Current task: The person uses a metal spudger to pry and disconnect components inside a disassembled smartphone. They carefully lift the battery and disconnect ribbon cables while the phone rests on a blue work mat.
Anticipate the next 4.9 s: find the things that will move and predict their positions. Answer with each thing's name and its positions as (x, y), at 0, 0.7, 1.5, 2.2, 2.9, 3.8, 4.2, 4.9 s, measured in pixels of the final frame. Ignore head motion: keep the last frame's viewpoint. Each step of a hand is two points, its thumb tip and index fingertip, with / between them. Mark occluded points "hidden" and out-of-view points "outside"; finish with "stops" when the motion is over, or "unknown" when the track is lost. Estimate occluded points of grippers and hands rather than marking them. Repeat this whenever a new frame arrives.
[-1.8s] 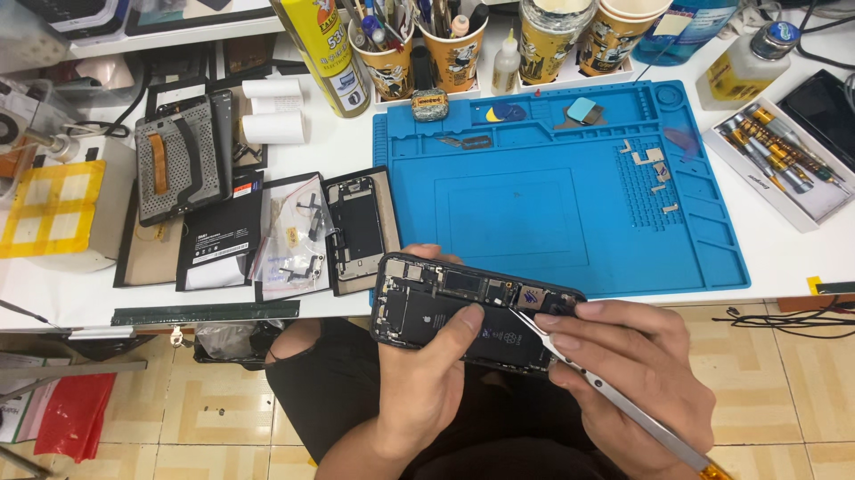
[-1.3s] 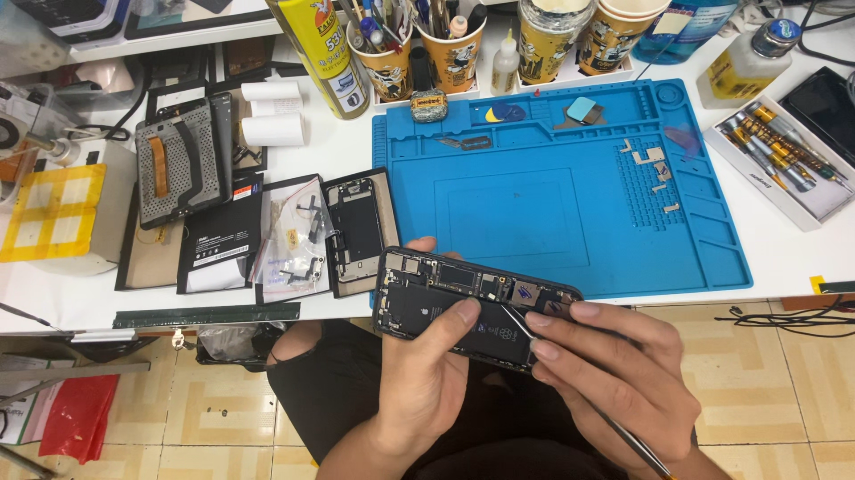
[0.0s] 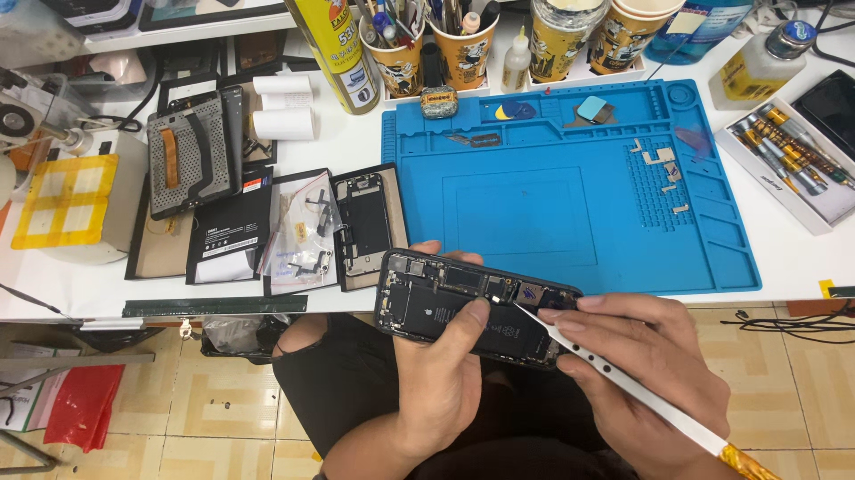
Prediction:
opened black smartphone: (478, 311) (482, 309) (484, 308) (484, 311) (483, 311) (486, 273) (486, 244) (487, 242)
metal spudger with orange taped end: (641, 395) (643, 396) (624, 400) (627, 406) (631, 409) (624, 335) (613, 281) (619, 279)
left hand: (479, 308)/(437, 253) (478, 303)/(441, 251) (477, 300)/(443, 248) (479, 303)/(444, 251) (476, 303)/(442, 251) (481, 263)/(448, 216) (481, 235)/(449, 194) (481, 236)/(445, 194)
right hand: (557, 357)/(560, 324) (563, 358)/(564, 328) (555, 357)/(558, 330) (560, 364)/(559, 344) (560, 367)/(557, 347) (554, 305)/(550, 284) (554, 263)/(552, 238) (556, 262)/(552, 244)

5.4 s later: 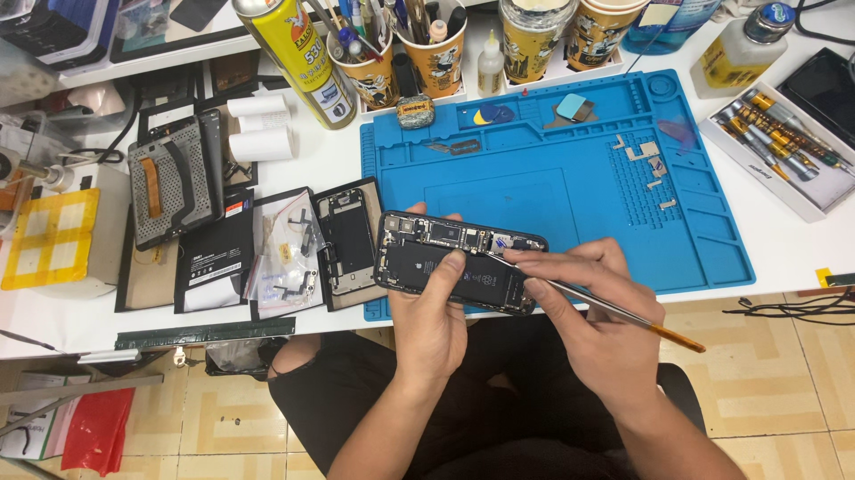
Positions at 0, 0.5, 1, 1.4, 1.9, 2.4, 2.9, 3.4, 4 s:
metal spudger with orange taped end: (594, 301) (587, 305) (594, 312) (593, 313) (588, 326) (591, 328) (590, 318) (581, 325) (580, 330)
right hand: (527, 281)/(522, 266) (523, 282)/(519, 273) (526, 290)/(523, 283) (524, 286)/(521, 276) (517, 297)/(514, 287) (522, 292)/(520, 278) (527, 287)/(522, 265) (526, 290)/(522, 268) (522, 295)/(518, 288)

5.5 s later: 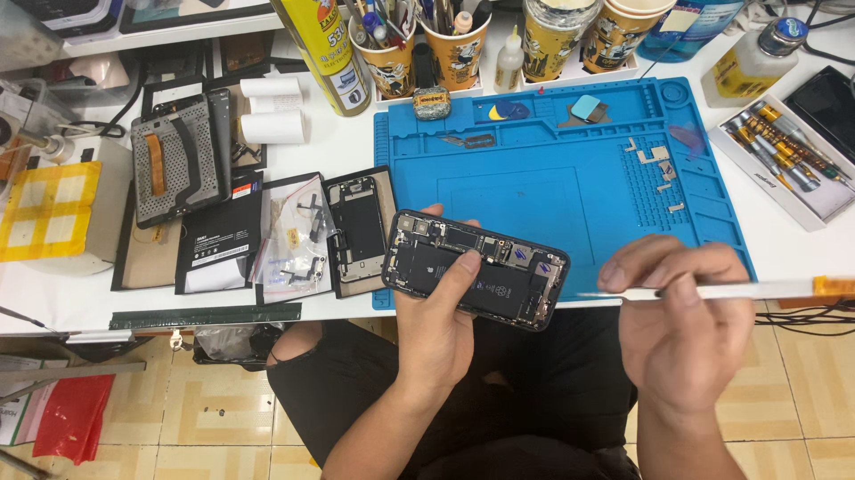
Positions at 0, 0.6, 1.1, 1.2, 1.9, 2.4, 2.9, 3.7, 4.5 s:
opened black smartphone: (476, 269) (475, 287) (477, 289) (480, 286) (487, 248) (482, 213) (465, 192) (468, 203) (479, 209)
metal spudger with orange taped end: (721, 291) (741, 349) (649, 272) (641, 271) (767, 201) (779, 160) stops
left hand: (469, 255)/(437, 213) (474, 270)/(440, 230) (489, 271)/(462, 232) (495, 269)/(476, 223) (509, 239)/(456, 186) (514, 208)/(448, 158) (486, 186)/(464, 149) (474, 169)/(466, 158) (452, 158)/(476, 170)
right hand: (675, 277)/(656, 284) (769, 334)/(697, 339) (575, 295)/(623, 319) (563, 297)/(624, 317) (750, 179)/(739, 181) (629, 144)/(617, 145) (496, 179)/(478, 158) (499, 196)/(482, 174) (500, 176)/(493, 181)

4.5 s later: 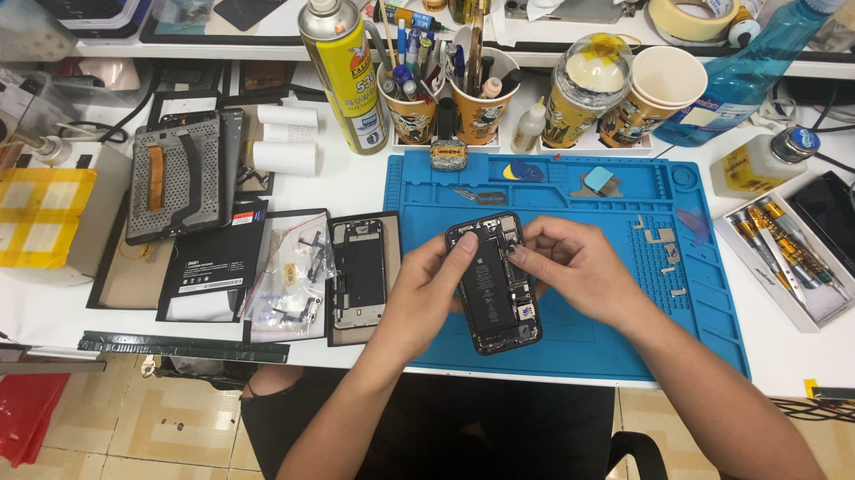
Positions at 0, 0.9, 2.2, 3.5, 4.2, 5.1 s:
opened black smartphone: (493, 283) (533, 297) (525, 287) (514, 283) stops
metal spudger with orange taped end: (779, 259) (779, 259) hidden (554, 303) stops
left hand: (475, 234)/(495, 244) (498, 337)/(518, 248) (460, 282)/(489, 275) (453, 281)/(478, 272) stops
right hand: (517, 250)/(508, 252) (531, 266)/(524, 267) unknown

